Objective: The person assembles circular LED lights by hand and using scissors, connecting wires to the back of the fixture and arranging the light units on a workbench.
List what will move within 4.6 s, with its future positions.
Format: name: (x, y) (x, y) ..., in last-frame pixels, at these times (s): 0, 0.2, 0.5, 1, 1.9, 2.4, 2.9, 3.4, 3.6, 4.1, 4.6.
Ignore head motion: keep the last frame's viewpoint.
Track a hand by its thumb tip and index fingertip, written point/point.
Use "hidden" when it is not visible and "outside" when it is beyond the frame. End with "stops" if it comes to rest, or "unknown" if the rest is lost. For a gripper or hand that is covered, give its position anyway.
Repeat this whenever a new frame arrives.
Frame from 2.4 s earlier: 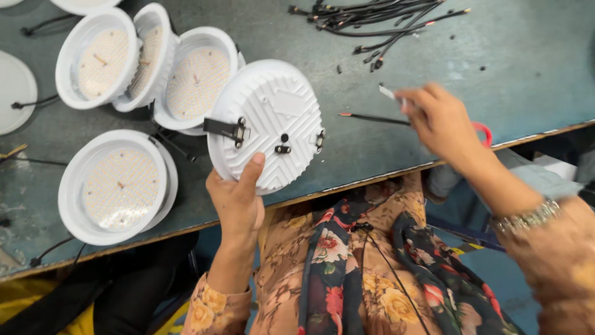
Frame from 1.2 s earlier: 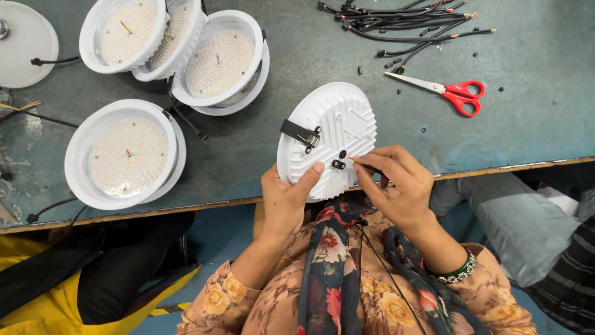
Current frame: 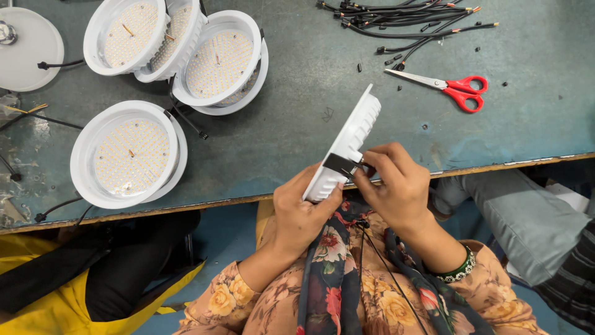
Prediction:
round white LED light: (344, 145) (349, 147) (364, 166) (376, 182) (348, 146) (341, 151) (339, 155) (343, 155) (339, 151) (321, 131) (336, 146)
short black cable: (370, 170) (375, 174) hidden hidden hidden hidden hidden hidden hidden (343, 143) (352, 156)
left hand: (338, 186)/(332, 162) (342, 192)/(337, 157) (352, 205)/(362, 182) (351, 220)/(371, 207) (325, 189)/(353, 166) (335, 156)/(331, 148) (337, 157)/(331, 152) (339, 164)/(334, 153) (336, 155)/(331, 150) (323, 141)/(325, 131) (331, 153)/(334, 143)
right hand: (358, 166)/(365, 158) (365, 173)/(370, 157) (373, 189)/(370, 170) (386, 181)/(372, 165) (364, 161)/(362, 147) (355, 171)/(355, 160) (376, 158)/(365, 142) (381, 155)/(368, 139) (384, 151)/(368, 137) (346, 149)/(349, 141) (352, 155)/(352, 152)

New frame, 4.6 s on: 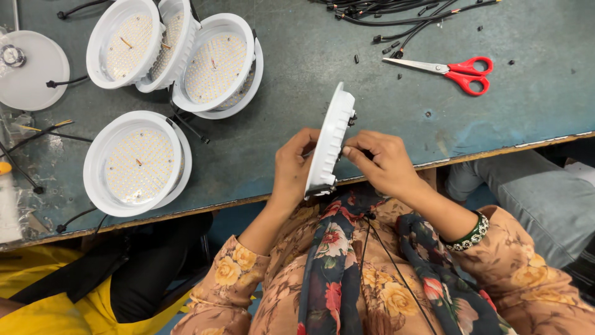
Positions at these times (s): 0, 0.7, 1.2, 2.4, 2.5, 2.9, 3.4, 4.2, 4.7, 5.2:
round white LED light: (330, 141) (369, 152) (357, 162) hidden hidden hidden hidden outside stops
short black cable: (346, 152) (377, 186) (395, 206) (532, 54) stops
round white LED light: (125, 44) (125, 44) (125, 44) (125, 44) (125, 44) (108, 54) (152, 44) (203, 96) (336, 93) (452, 35)
round white LED light: (173, 47) (173, 47) (173, 47) (173, 47) (173, 47) (173, 47) (137, 57) (224, 14) (413, 24) (467, 46)
nested pair of round white LED lights: (216, 65) (216, 65) (216, 65) (216, 65) (216, 65) (216, 65) (194, 85) (257, 43) (391, 52) (423, 83)
left hand: (326, 150)/(328, 139) (349, 155)/(348, 151) (345, 158)/(339, 153) (293, 183)/(284, 172) (280, 184)/(271, 176) (56, 64)/(38, 72) (114, 71)/(104, 50) (175, 50)/outside (328, 48)/(339, 33) outside
right hand: (347, 149)/(347, 146) (374, 171)/(372, 153) (390, 164)/(381, 155) unknown

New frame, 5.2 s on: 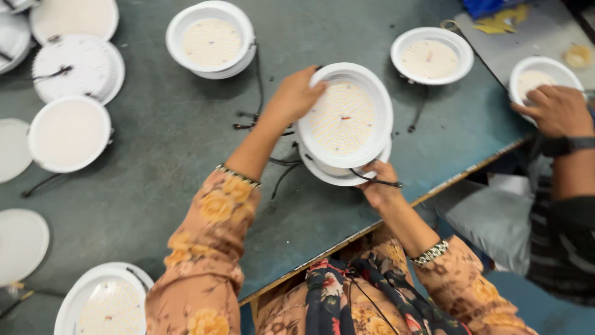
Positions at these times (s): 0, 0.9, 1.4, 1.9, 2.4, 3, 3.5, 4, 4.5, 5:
round white LED light: (345, 115) outside outside outside stops
round white LED light: (344, 128) (419, 13) outside outside stops
nested pair of round white LED lights: (344, 149) (412, 30) outside outside stops
nested pair of round white LED lights: (105, 305) (105, 305) (105, 305) (105, 305) (105, 305) (105, 305) (105, 305) (103, 285) (83, 314) (289, 125)
round white LED light: (210, 37) (210, 37) (210, 37) (210, 37) (209, 26) (198, 47) (193, 184) (204, 208) stops
round white LED light: (218, 52) (218, 52) (218, 52) (218, 52) (220, 21) (193, 58) (183, 169) (172, 184) stops
left hand: (328, 83)/(319, 70) (350, 102)/(347, 86) (337, 159)/(334, 149) (336, 157)/(332, 149) (341, 175)/(335, 175) (338, 168)/(334, 166) (175, 308)/(186, 288) (123, 310)/(127, 293) (120, 290)/(114, 275) (261, 173)/(244, 149)
right hand: (368, 161)/(360, 152) (424, 47)/(413, 38) outside (377, 11)/(389, 7) (236, 31)/(240, 32) (237, 40)/(227, 43) (236, 147)/(233, 145) (237, 168)/(240, 147) (243, 221)/(249, 185) (331, 151)/(330, 133)

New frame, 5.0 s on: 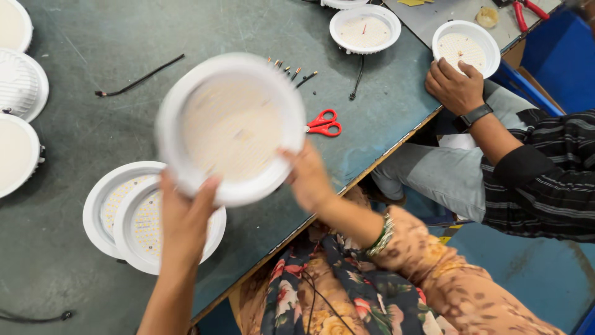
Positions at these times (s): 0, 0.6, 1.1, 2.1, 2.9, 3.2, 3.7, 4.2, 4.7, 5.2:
nested pair of round white LED lights: (232, 129) (365, 17) (358, 24) (347, 18) stops
round white LED light: (167, 225) (167, 225) (167, 225) (167, 225) (133, 231) (137, 188) (109, 196) stops
round white LED light: (125, 205) (125, 205) (125, 205) (125, 205) (80, 223) (95, 176) (61, 182) stops
bunch of short black cables: (290, 73) (290, 73) (290, 73) (290, 73) (290, 73) (290, 73) (242, 111) (230, 141) (215, 153) (215, 153)
left hand: (211, 182)/(190, 161) (296, 236)/(291, 226) (299, 242)/(293, 229) (263, 269)/(267, 265) (152, 255)/(156, 229) (147, 227)/(160, 195) (224, 233)/(215, 208) (244, 152)/(237, 144) (248, 177)/(247, 172) (258, 175)/(260, 172)
right hand: (281, 149)/(277, 133) (388, 27)/(383, 22) (386, 16)/(396, 6) (359, 217)/(355, 212) (253, 225)/(249, 222) (304, 155)/(300, 155) (243, 122)/(246, 96) (269, 143)/(262, 130) (281, 133)/(271, 132) (280, 114)/(283, 119)

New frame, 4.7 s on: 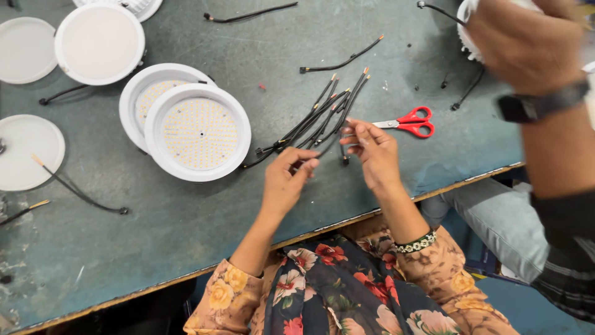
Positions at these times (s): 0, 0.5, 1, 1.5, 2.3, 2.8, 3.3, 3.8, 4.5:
short black cable: (327, 147) (346, 144) (358, 146) (359, 161) (359, 185) (357, 118) stops
short black cable: hidden hidden hidden hidden hidden (349, 75) (381, 103) (372, 205) (381, 201)
left hand: (314, 159)/(314, 153) (326, 162)/(327, 159) (335, 169)/(343, 176) (333, 181)/(340, 182) (322, 219)/(328, 209) (351, 78)/(344, 71) (376, 101)/(374, 97) (374, 201)/(373, 198) (365, 211)/(364, 208)
right hand: (361, 127)/(351, 122) (374, 108)/(374, 114) (397, 100)/(395, 103) (393, 130)/(380, 125) (403, 148)/(396, 145) (410, 97)/(414, 87) (412, 102)/(398, 95) (386, 186)/(382, 192) (425, 170)/(409, 172)

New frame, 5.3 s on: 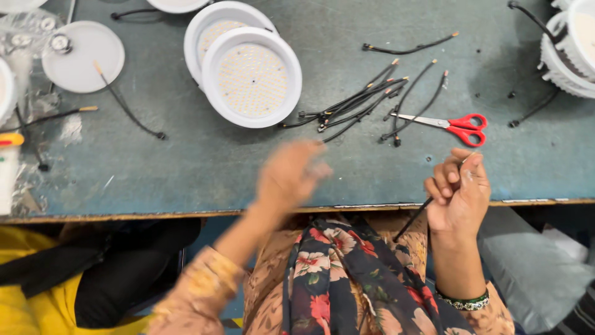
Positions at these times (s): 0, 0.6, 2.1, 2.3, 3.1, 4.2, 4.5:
red-handled scissors: (448, 126) (448, 126) (405, 179) (382, 183) (392, 202) (386, 213) (393, 201)
round white LED light: (252, 77) (259, 68) (304, 143) (309, 148) (314, 158) (323, 162) (324, 162)
short black cable: (426, 203) (429, 176) (390, 150) stops
left hand: (323, 169)/(321, 150) (263, 113)/(253, 89) (301, 164)/(296, 149) (303, 167)/(300, 156) (314, 192)/(307, 184) (316, 201)/(312, 178) (316, 204)/(314, 180)
right hand: (479, 160)/(460, 157) (412, 165)/(411, 160) (382, 176)/(373, 157) (360, 176)/(351, 160) (366, 193)/(357, 178) (353, 190)/(343, 188) (354, 190)/(343, 173)

